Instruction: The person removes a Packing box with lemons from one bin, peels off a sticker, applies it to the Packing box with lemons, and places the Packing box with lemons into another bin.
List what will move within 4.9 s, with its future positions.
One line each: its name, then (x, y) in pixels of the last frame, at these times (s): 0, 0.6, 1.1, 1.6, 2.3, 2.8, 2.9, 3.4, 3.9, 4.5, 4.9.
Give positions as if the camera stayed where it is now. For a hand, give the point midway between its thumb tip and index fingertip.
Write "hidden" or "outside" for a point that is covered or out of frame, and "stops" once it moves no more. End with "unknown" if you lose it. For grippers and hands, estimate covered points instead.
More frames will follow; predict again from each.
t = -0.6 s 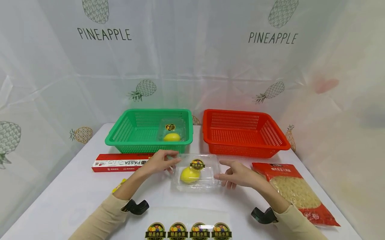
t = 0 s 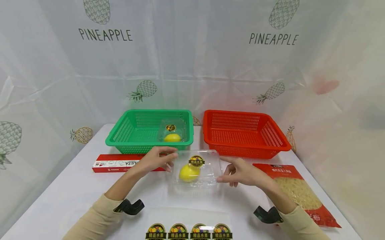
clear plastic box with lemon and sticker: (196, 169) (191, 158) (181, 148) (170, 134) (149, 127) (145, 127) (144, 126) (143, 126) (142, 128) (142, 131) (143, 132)
left hand: (177, 155) (170, 146) (162, 139) (148, 130) (130, 125) (126, 124) (125, 124) (126, 125) (126, 127) stops
right hand: (219, 171) (218, 159) (207, 142) (194, 136) (163, 135) (157, 130) (156, 129) (154, 131) (152, 134) stops

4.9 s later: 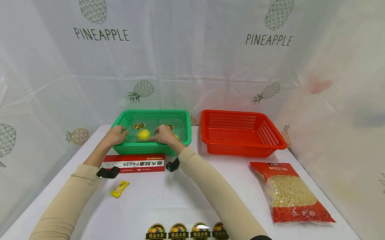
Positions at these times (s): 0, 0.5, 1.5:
left hand: (124, 130) (125, 131) (136, 132)
right hand: (150, 137) (149, 137) (170, 133)

